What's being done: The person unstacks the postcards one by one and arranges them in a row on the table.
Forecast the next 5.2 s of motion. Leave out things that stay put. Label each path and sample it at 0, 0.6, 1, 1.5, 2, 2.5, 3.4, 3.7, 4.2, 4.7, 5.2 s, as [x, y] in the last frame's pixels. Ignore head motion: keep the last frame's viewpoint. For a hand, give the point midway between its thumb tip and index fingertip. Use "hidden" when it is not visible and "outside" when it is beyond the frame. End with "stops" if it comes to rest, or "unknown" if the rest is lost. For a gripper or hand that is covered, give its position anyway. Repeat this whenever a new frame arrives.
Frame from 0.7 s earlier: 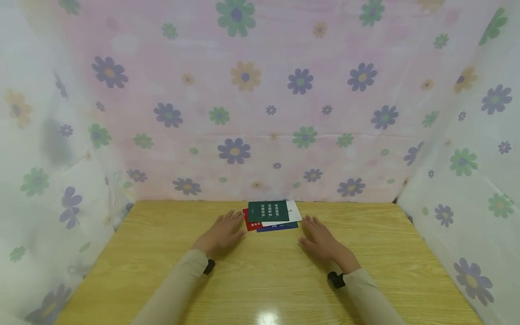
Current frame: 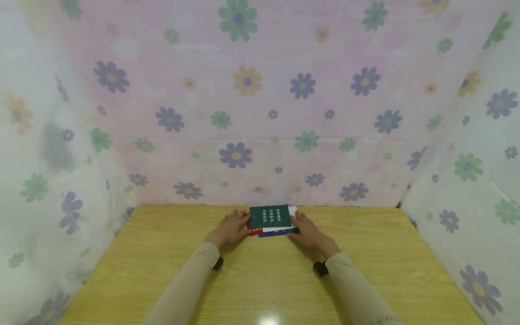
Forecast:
dark green postcard with three lines of large text: [270, 217] [270, 222] [270, 222] [270, 221] [269, 221] [267, 220] [271, 243] [272, 252] [273, 257] stops
right hand: [285, 225] [286, 224] [282, 221] [282, 220] [282, 220] [282, 220] [288, 244] [289, 254] stops

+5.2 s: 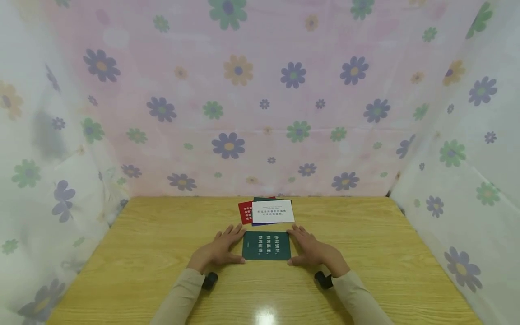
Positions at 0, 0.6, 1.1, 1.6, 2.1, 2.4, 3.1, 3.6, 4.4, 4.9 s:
right hand: [284, 245] [283, 246] [283, 243] [286, 227] [291, 216] [287, 212] unknown

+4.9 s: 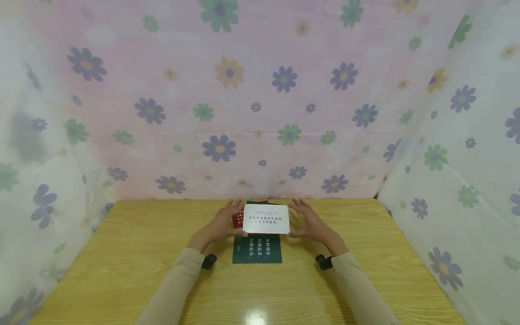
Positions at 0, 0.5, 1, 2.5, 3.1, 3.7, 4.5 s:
white postcard: [266, 218] [269, 228] [272, 236] [301, 251] stops
left hand: [241, 218] [242, 227] [246, 235] [276, 252] stops
right hand: [282, 220] [286, 229] [291, 238] [317, 251] stops

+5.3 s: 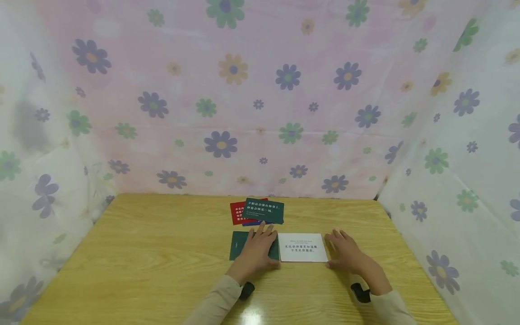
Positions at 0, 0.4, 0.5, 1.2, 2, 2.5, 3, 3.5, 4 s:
left hand: [274, 248] [257, 241] [250, 237] [240, 215] [240, 212] stops
right hand: [320, 251] [311, 256] [304, 257] [279, 222] [274, 214] [273, 211] stops

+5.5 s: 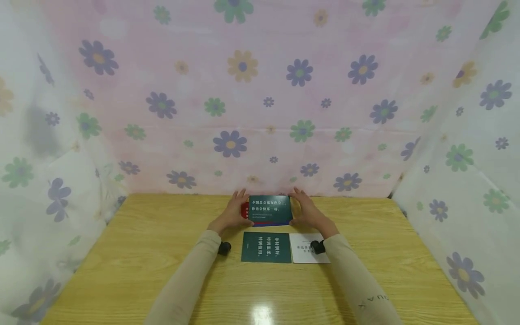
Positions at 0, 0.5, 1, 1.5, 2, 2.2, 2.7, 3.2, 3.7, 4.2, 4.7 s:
dark green postcard with two lines of text: [270, 208] [268, 212] [269, 213] [269, 212] [267, 212] [267, 213] [262, 215] [250, 223] [239, 232] [225, 240] [216, 245]
left hand: [246, 209] [246, 212] [247, 214] [246, 214] [243, 211] [242, 212] [236, 215] [225, 223] [214, 231] [199, 240] [190, 246]
right hand: [284, 208] [282, 212] [281, 212] [281, 212] [281, 213] [280, 213] [277, 215] [267, 223] [257, 232] [242, 240] [233, 244]

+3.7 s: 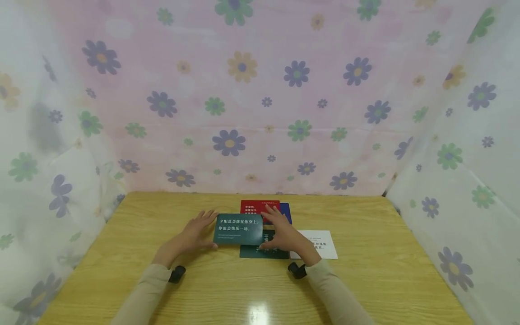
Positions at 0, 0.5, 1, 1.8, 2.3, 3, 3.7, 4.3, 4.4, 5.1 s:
dark green postcard with two lines of text: [238, 229] [224, 237] [215, 242] [216, 242] [216, 242] [221, 242] stops
red postcard: [260, 209] [260, 209] [260, 209] [260, 209] [260, 209] [260, 209] [260, 209] [270, 207] stops
left hand: [213, 229] [199, 237] [190, 243] [191, 242] [190, 242] [201, 237] [227, 222] [240, 210] stops
right hand: [255, 229] [240, 237] [232, 241] [232, 242] [233, 241] [250, 234] [274, 224] [277, 211] stops

